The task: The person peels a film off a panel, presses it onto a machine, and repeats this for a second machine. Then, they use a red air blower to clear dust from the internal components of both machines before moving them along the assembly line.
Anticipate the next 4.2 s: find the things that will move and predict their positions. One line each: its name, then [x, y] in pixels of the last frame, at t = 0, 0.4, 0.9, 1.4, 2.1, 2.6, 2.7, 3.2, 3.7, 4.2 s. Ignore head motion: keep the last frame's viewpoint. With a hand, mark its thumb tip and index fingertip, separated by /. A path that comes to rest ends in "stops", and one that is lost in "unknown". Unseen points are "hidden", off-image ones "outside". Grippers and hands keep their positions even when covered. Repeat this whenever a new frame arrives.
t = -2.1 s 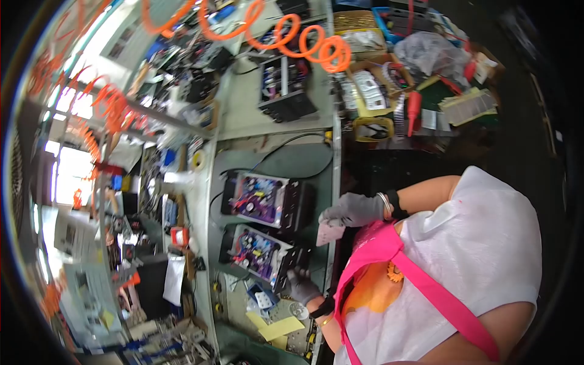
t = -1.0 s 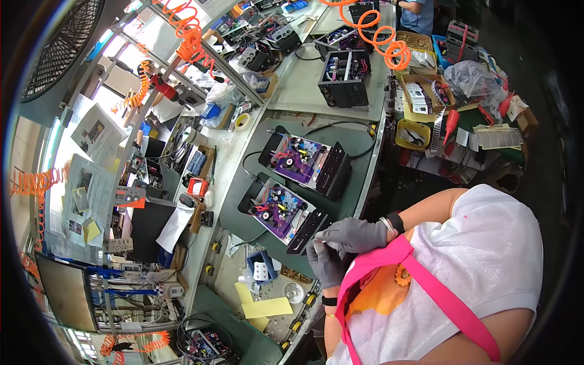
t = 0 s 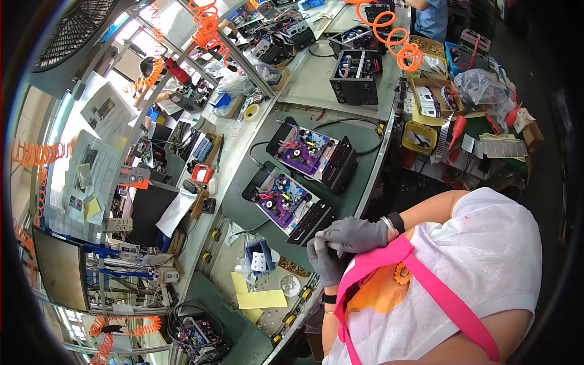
white printed control panel sticker: [326, 243] [321, 245] [317, 246] [317, 247] [316, 247] [326, 231] [326, 208] [318, 234] [317, 241] [312, 227]
white backing film with cutouts: hidden hidden hidden hidden hidden [314, 247] [299, 252] [335, 265] [325, 276] [326, 271]
left hand: [313, 241]/[326, 238] [299, 250]/[315, 248] [312, 246]/[325, 249] [315, 246]/[326, 249] [319, 249]/[321, 246] [305, 262]/[307, 254] [282, 281]/[281, 261] [315, 247]/[320, 248] [308, 263]/[313, 258] [300, 249]/[303, 246]
right hand: [333, 246]/[319, 237] [333, 244]/[317, 240] [328, 247]/[310, 241] [326, 247]/[317, 246] [332, 249]/[315, 241] [330, 209]/[329, 213] [341, 186]/[339, 191] [334, 249]/[332, 246] [334, 219]/[331, 218] [325, 211]/[325, 212]

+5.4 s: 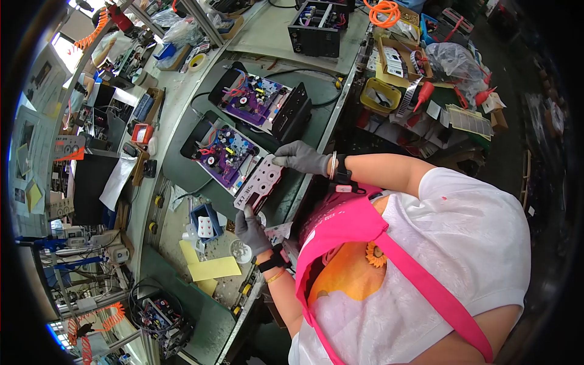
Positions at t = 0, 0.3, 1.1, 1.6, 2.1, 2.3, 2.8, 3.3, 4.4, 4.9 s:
white printed control panel sticker: hidden hidden hidden hidden hidden hidden [386, 73] [311, 110] [353, 86] [336, 87]
white panel sticker with backing: hidden hidden hidden hidden hidden hidden hidden hidden [359, 103] [394, 55]
left hand: [247, 207]/[253, 209] [247, 207]/[253, 210] [244, 204]/[251, 206] [243, 203]/[237, 210] [252, 201]/[236, 201] [247, 206]/[238, 204] [307, 191]/[306, 190] [297, 113]/[318, 121] [351, 102]/[349, 114] [334, 104]/[331, 120]
right hand: [274, 162]/[273, 164] [273, 162]/[272, 163] [273, 162]/[273, 163] [270, 163]/[278, 158] [332, 112]/[337, 111] [385, 71]/[387, 61] [392, 66]/[393, 64] [326, 123]/[317, 116] [360, 84]/[360, 84] [404, 52]/[405, 55]

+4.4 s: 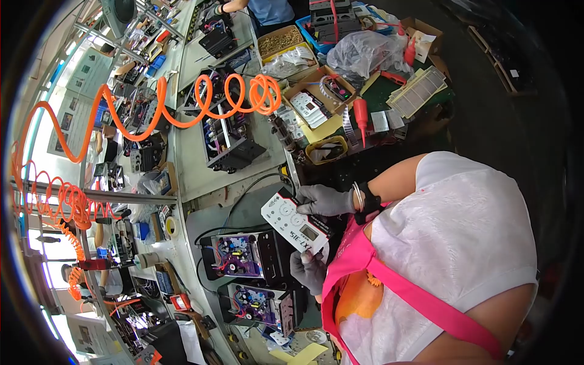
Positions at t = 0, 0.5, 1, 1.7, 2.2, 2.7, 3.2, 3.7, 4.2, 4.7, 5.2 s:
white printed control panel sticker: [294, 224] [283, 241] [286, 253] [293, 248] [294, 255] [295, 303] [291, 315] [289, 311] [278, 271] [283, 290] [282, 267]
white backing film with cutouts: hidden hidden hidden hidden hidden hidden hidden hidden [282, 326] [309, 287] [320, 286]
white panel sticker with backing: [310, 230] [306, 114] [309, 108] [317, 119] stops
left hand: [302, 254]/[309, 254] [291, 267]/[300, 268] [291, 276]/[300, 278] [295, 271]/[304, 276] [293, 275]/[303, 277] [278, 308]/[289, 302] [283, 324]/[286, 311] [286, 317]/[288, 312] [284, 354]/[273, 344] [311, 284]/[297, 291] [286, 289]/[292, 282]
right hand: [299, 212]/[299, 204] [313, 103]/[315, 102] [307, 105]/[318, 101] [314, 112]/[319, 107] [314, 242]/[292, 230] [299, 308]/[285, 307] [311, 314]/[279, 320] [302, 311]/[278, 315] [277, 245]/[276, 248] [293, 288]/[288, 283] [282, 242]/[282, 241]

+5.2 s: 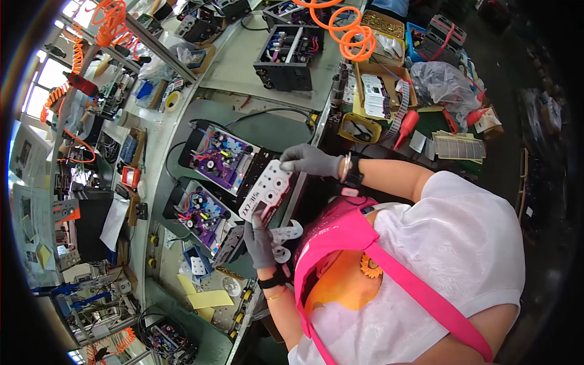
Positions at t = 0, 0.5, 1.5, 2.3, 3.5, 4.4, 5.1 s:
white printed control panel sticker: [265, 193] [259, 178] [258, 178] stops
white backing film with cutouts: [287, 235] [282, 216] [280, 212] [282, 210] [280, 208] [287, 240] [275, 288]
left hand: [254, 215]/[263, 214] [250, 200]/[254, 198] [250, 200]/[254, 198] [248, 198]/[251, 196] [244, 196]/[251, 198] [257, 208]/[253, 210] [264, 297]/[263, 290]
right hand: [283, 168]/[281, 168] [268, 155]/[269, 154] [268, 156]/[268, 153] [267, 155]/[268, 154] [265, 156]/[268, 151] [276, 155]/[287, 145] [288, 167]/[288, 168]

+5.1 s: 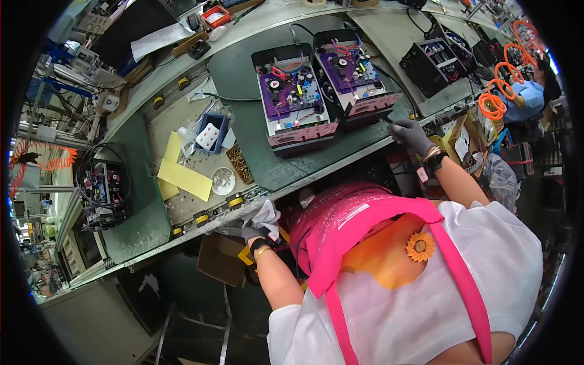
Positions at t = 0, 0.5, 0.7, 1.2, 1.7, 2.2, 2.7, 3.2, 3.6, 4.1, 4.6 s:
white backing film with cutouts: [263, 217] [248, 226] hidden hidden hidden hidden hidden hidden hidden hidden hidden
left hand: [246, 217]/[249, 210] [232, 230]/[229, 230] [246, 219]/[237, 215] [298, 166]/[288, 159] [302, 146]/[293, 143] [226, 206]/[224, 208] [319, 133]/[316, 130] [385, 147]/[384, 141] [378, 142]/[377, 138] [371, 135]/[369, 132] [370, 131]/[371, 134]
right hand: [394, 126]/[389, 127] [409, 136]/[405, 135] [425, 141]/[421, 143] [482, 154]/[480, 153] [511, 193]/[512, 195] [487, 166]/[490, 164] [484, 168]/[490, 167] [490, 167]/[489, 168] [500, 172]/[498, 179] [499, 198]/[503, 200] [479, 198]/[479, 196]

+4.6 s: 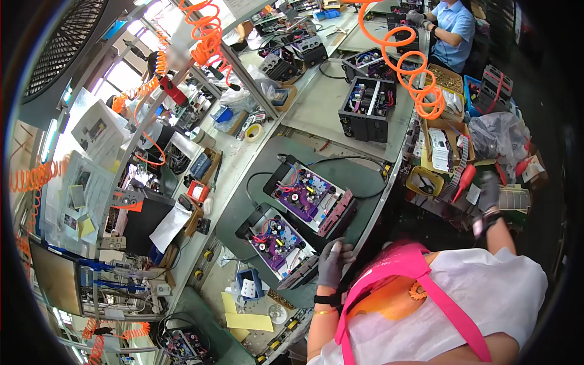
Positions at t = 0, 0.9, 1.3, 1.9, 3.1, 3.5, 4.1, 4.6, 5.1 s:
white printed control panel sticker: [336, 213] [336, 213] [336, 213] [307, 188] [299, 194] [299, 194] [299, 195] [297, 194] [303, 192]
left hand: [337, 244]/[343, 240] [334, 252]/[337, 252] [343, 228]/[345, 229] [347, 228]/[350, 233] [341, 228]/[344, 227] [341, 229]/[344, 227] [341, 229]/[343, 226] [342, 228]/[343, 223] [344, 232]/[336, 219]
right hand: [487, 175]/[486, 174] [325, 254]/[312, 248] [359, 216]/[353, 197] [370, 191]/[364, 185] [319, 184]/[309, 181] [318, 183]/[310, 182] [317, 187]/[310, 186] [319, 193]/[318, 189] [355, 246]/[340, 238]

